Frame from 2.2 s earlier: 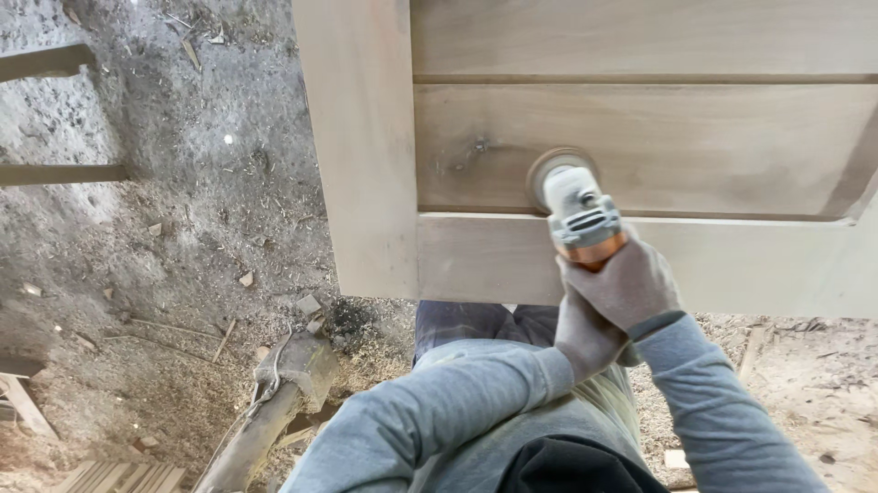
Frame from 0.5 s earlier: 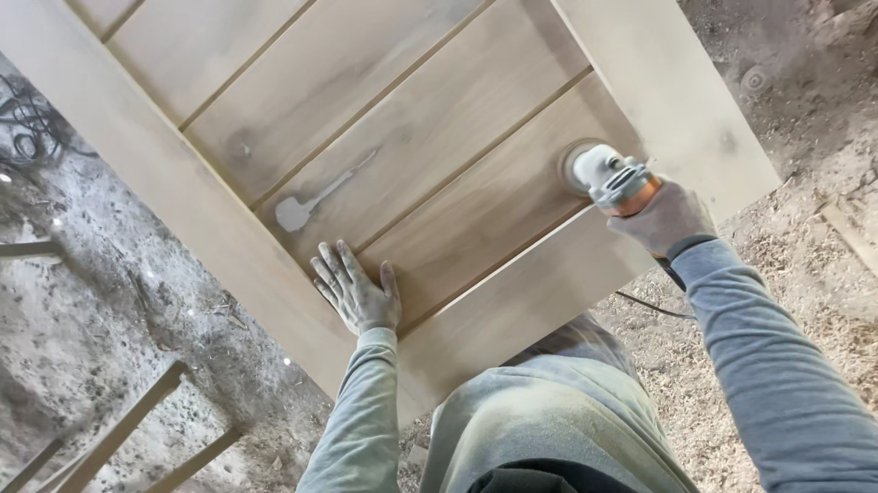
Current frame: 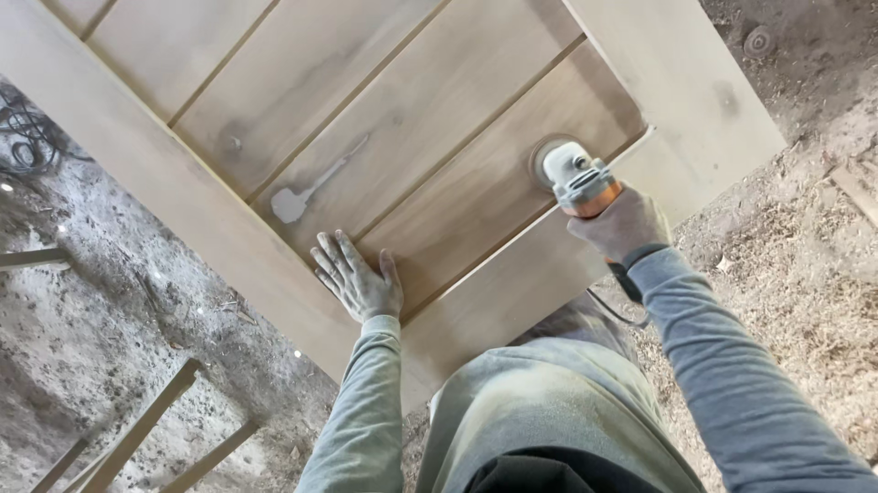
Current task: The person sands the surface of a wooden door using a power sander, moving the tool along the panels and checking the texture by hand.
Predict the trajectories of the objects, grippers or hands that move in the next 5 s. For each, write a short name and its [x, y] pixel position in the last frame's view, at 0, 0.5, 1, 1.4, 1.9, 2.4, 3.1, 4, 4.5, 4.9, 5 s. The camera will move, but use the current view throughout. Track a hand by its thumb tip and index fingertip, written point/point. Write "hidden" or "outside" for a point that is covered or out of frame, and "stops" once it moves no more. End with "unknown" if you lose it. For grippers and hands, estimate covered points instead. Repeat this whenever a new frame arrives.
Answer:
orange and grey power sander: [587, 190] [449, 282] [581, 165] [543, 153] [386, 264] [498, 237] [473, 222] [638, 127] [615, 78] [533, 143] [496, 174]
left hand: [388, 252]/[336, 234] [334, 281]/[308, 260] [338, 302]/[294, 279] [336, 306]/[292, 283] [320, 315]/[287, 289] [368, 283]/[320, 258] [353, 280]/[329, 245] [416, 248]/[370, 218] [416, 249]/[372, 218] [404, 246]/[365, 218] [391, 245]/[351, 220]
right hand: [572, 223]/[598, 211] [450, 312]/[469, 283] [562, 194]/[584, 185] [526, 184]/[552, 177] [387, 293]/[413, 262] [491, 263]/[518, 234] [463, 249]/[490, 226] [620, 161]/[641, 159] [592, 115]/[617, 106] [521, 178]/[550, 164] [487, 211]/[523, 187]

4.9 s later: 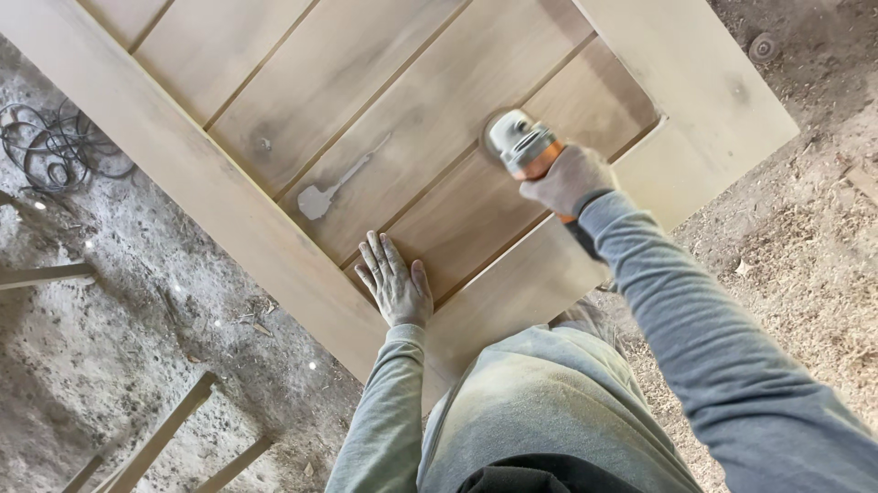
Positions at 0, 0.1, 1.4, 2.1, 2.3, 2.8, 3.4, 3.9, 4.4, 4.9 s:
orange and grey power sander: [532, 155] [500, 186] [553, 202] [586, 187] [637, 135] [550, 162] [405, 275] [551, 190] [433, 300] [579, 199]
left hand: [417, 260]/[378, 236] [405, 259]/[366, 238] [406, 253]/[370, 230] [422, 252]/[374, 230] [425, 250]/[374, 229] [404, 249]/[361, 232] [292, 329]/[267, 306] [347, 297]/[319, 276] [328, 306]/[318, 277] [436, 244]/[390, 219]
right hand: [523, 189]/[550, 173] [494, 221]/[526, 196] [540, 233]/[555, 223] [585, 219]/[599, 196] [623, 168]/[640, 154] [538, 192]/[556, 178] [416, 293]/[429, 262] [532, 216]/[544, 195] [447, 318]/[459, 292] [576, 231]/[592, 199]

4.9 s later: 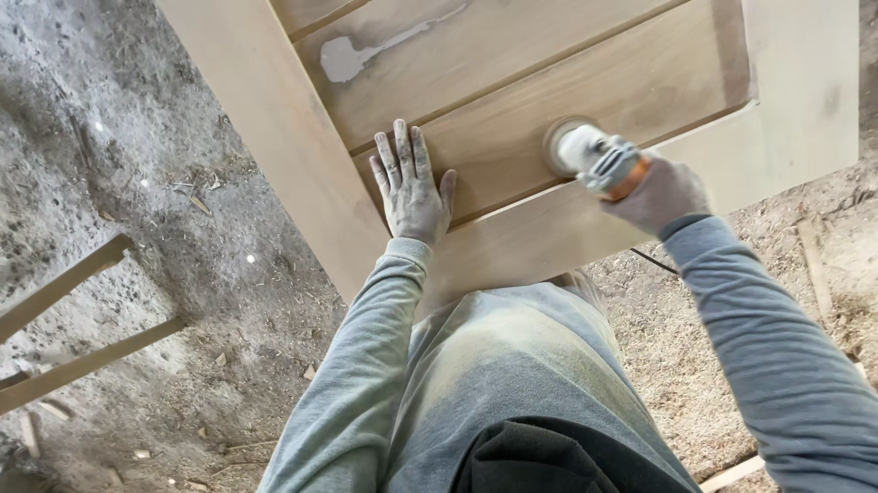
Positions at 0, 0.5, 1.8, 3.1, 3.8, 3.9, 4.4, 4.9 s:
orange and grey power sander: [616, 168] [739, 91] [695, 80] [525, 192] [610, 225] [582, 242] [718, 194] [812, 135]
left hand: [451, 173]/[412, 127] [449, 173]/[411, 129] [473, 176]/[437, 130] [419, 185]/[388, 155] [449, 247]/[450, 234] [448, 246]/[448, 237] [364, 237]/[310, 234] [335, 235]/[328, 250]
right hand: [602, 202]/[628, 173] [702, 118]/[718, 107] [671, 117]/[697, 104] [537, 218]/[556, 190] [594, 258]/[609, 234] [573, 271]/[595, 248] [696, 222]/[718, 211] [769, 152]/[789, 145]

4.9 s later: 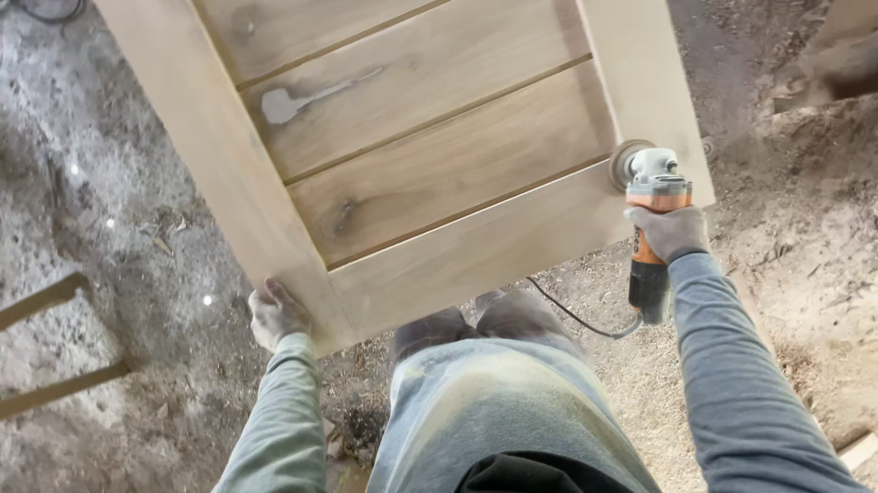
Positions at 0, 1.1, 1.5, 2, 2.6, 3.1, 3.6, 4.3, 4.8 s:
orange and grey power sander: [658, 197] [379, 285] [417, 290] [411, 289] [423, 282] [424, 322] [402, 330] [362, 239] [372, 323]
left hand: [269, 275]/[264, 291] [267, 281]/[290, 276] [266, 281]/[288, 274] [272, 281]/[290, 275] [273, 282]/[295, 276] [280, 279]/[298, 269] [320, 362]/[342, 351] [344, 379]/[365, 367] [344, 395]/[365, 385]
right hand: [629, 210]/[647, 205] [368, 313]/[388, 291] [410, 316]/[430, 289] [403, 317]/[421, 293] [414, 309]/[430, 288] [424, 334]/[437, 311] [406, 350]/[412, 316] [367, 267]/[367, 225] [385, 343]/[388, 310]

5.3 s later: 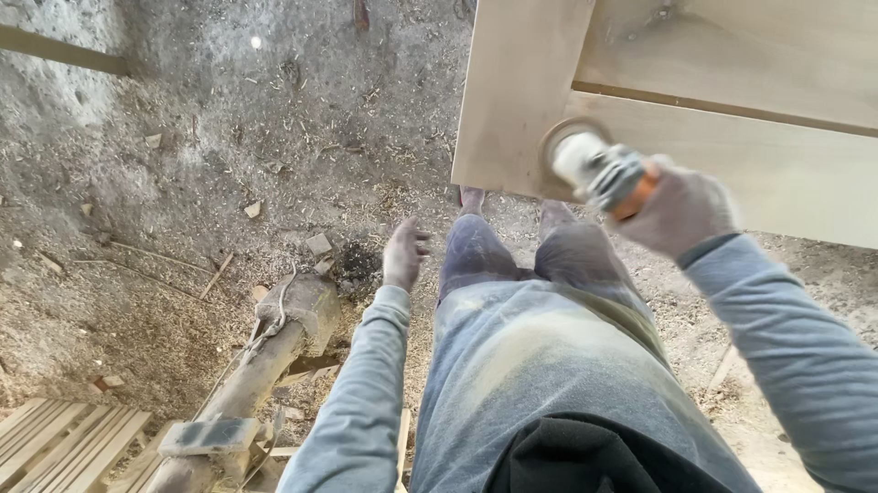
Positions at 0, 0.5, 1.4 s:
orange and grey power sander: [619, 182] [605, 82] [648, 198]
left hand: [410, 220]/[419, 225] [665, 190]/[596, 136] [690, 280]/[688, 252]
right hand: [608, 209]/[646, 182] [575, 114]/[619, 90] [627, 209]/[667, 191]

